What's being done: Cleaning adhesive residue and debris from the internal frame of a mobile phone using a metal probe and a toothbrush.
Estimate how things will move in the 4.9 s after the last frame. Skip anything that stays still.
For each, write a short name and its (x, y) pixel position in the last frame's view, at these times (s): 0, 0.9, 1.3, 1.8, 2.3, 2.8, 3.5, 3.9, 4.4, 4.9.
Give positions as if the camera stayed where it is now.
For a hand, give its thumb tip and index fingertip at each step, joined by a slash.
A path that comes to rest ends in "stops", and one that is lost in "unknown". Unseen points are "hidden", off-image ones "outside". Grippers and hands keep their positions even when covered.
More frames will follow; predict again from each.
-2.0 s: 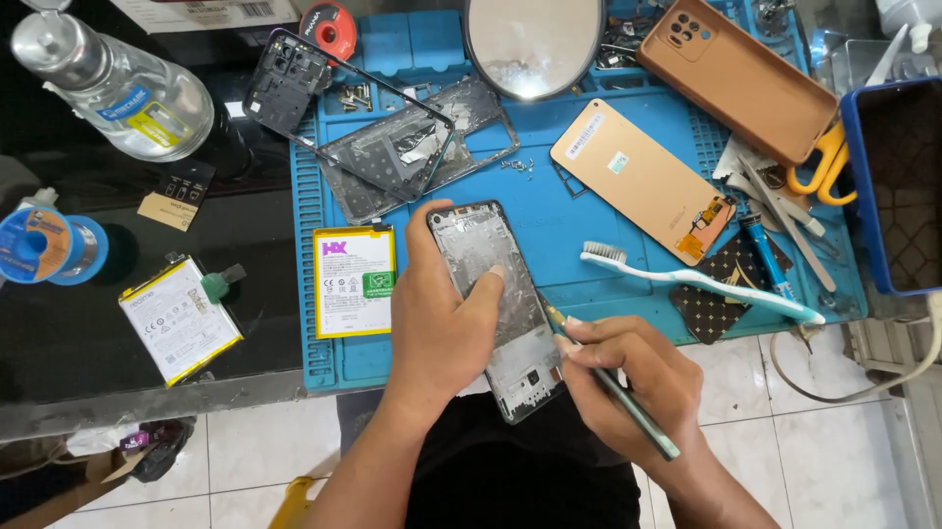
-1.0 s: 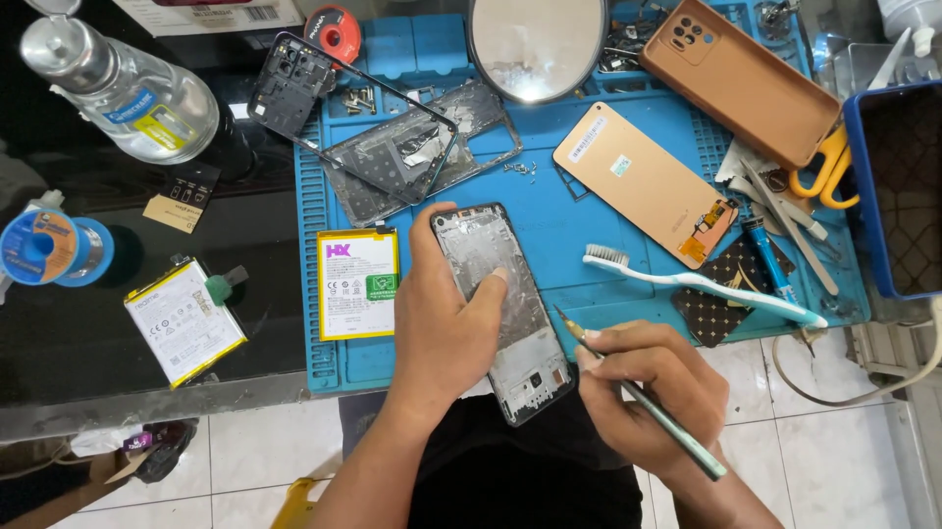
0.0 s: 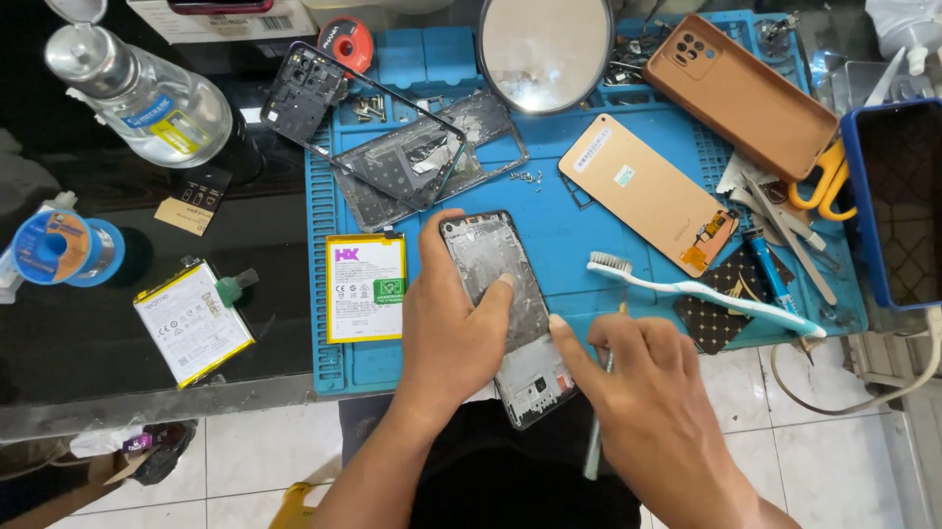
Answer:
green metal probe with brass tip: (603, 389) (583, 364) (592, 366) (628, 365) (613, 377) (668, 379) (652, 388) (644, 406) (631, 405) (635, 429)
right hand: (618, 383)/(563, 324) (588, 330)/(545, 284) (601, 339)/(547, 295) (639, 343)/(568, 325) (610, 346)/(553, 324) (603, 345)/(614, 347) (587, 359)/(598, 360) (585, 377)/(598, 381) (578, 370)/(586, 375) (578, 394)/(586, 398)

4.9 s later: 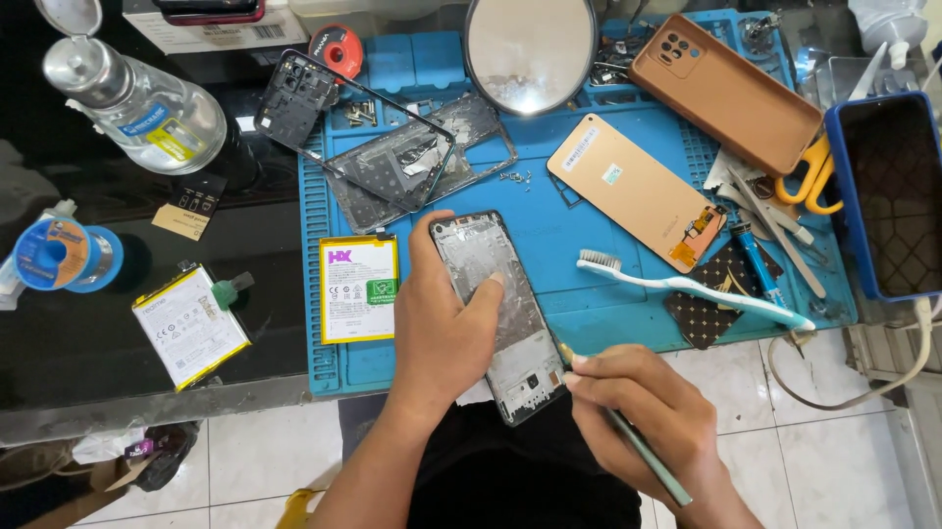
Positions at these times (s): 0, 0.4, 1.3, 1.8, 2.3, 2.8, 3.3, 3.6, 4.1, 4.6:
green metal probe with brass tip: (623, 422) (611, 402) (613, 401) (612, 401) (618, 432) (619, 400) (621, 397) (620, 408) (608, 377) (617, 388)
right hand: (567, 388)/(575, 393) (566, 373)/(566, 368) (568, 366)/(570, 366) (565, 361)/(569, 366) (571, 381)/(578, 391) (571, 363)/(573, 363) (573, 359)/(575, 361) (575, 368)/(573, 366) (562, 339)/(563, 344) (572, 352)/(571, 352)

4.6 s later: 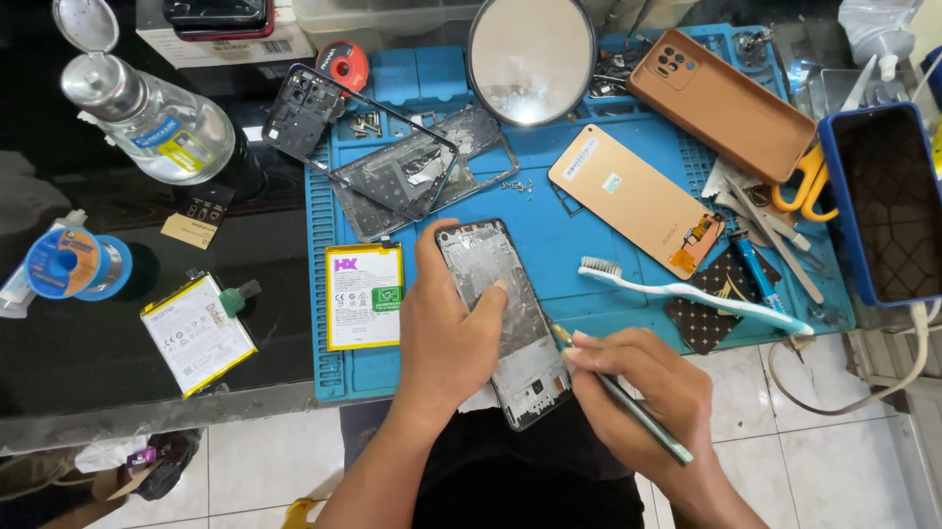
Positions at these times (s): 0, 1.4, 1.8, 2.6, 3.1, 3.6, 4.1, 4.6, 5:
green metal probe with brass tip: (620, 392) (610, 408) (625, 424) (580, 362) (803, 451) (702, 336) (698, 477) (735, 483) (682, 337)
white and teal toothbrush: (695, 292) (695, 292) (695, 292) (695, 292) (695, 292) (696, 296) (657, 412) (686, 424) (673, 302)
right hand: (574, 357)/(573, 357) (565, 374)/(568, 368) (579, 390)/(580, 387) (580, 348)/(537, 288) (772, 403)/(758, 309) (708, 312)/(711, 281) (721, 454)/(643, 387) (759, 469)/(684, 395) (699, 330)/(664, 288)

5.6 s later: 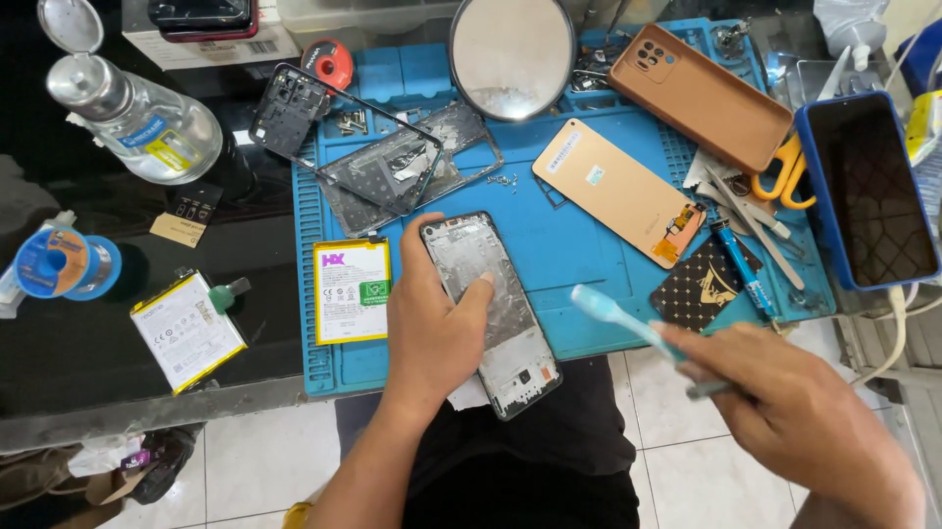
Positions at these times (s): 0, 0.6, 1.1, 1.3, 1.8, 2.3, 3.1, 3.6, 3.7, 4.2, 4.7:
green metal probe with brass tip: (717, 386) (633, 294) (690, 335) (648, 323) (622, 307) (609, 312) (602, 324) (595, 338) (596, 341) (590, 344) (588, 350)
white and teal toothbrush: (670, 350) (630, 270) (600, 248) stops
right hand: (717, 385)/(660, 324) (641, 297)/(616, 249) (726, 318)/(593, 300) (690, 322)/(576, 309) (552, 286)/(575, 293) (541, 295)/(560, 298) (539, 299)/(556, 304) (540, 303)/(558, 318) (540, 304)/(559, 319) (538, 303)/(555, 320) (535, 305)/(556, 327)

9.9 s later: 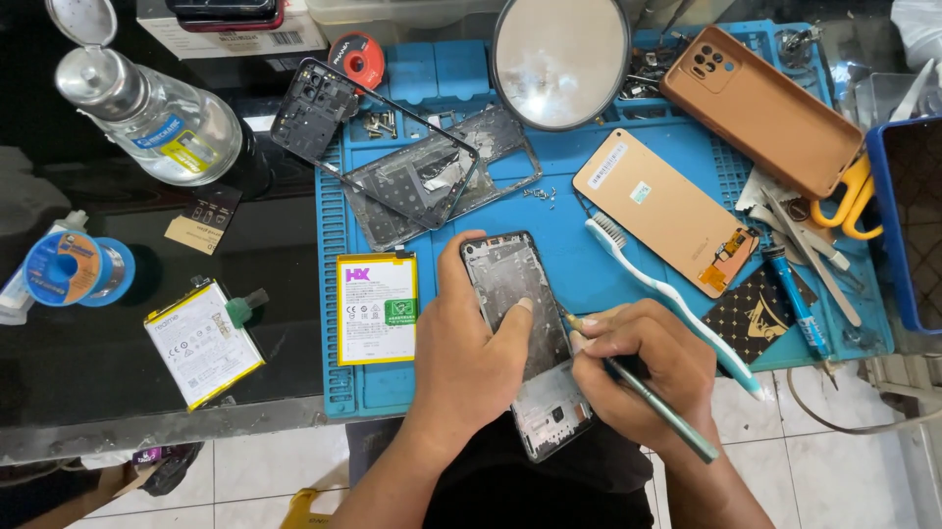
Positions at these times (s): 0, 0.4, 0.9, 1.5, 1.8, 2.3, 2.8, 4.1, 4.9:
green metal probe with brass tip: (639, 386) (636, 375) (638, 376) (922, 270) (866, 257) (849, 249) stops
silver metal tweezers: (814, 259) (814, 259) (814, 259) (814, 259) (814, 259) (810, 245) (814, 429) (642, 375) (640, 379)
right hand: (581, 338)/(596, 352) (577, 335)/(592, 344) (577, 336)/(596, 345) (858, 268)/(883, 251) (827, 258)/(842, 233) (823, 253)/(840, 245) (732, 429)/(754, 375) (580, 335)/(592, 327) (579, 338)/(590, 332)

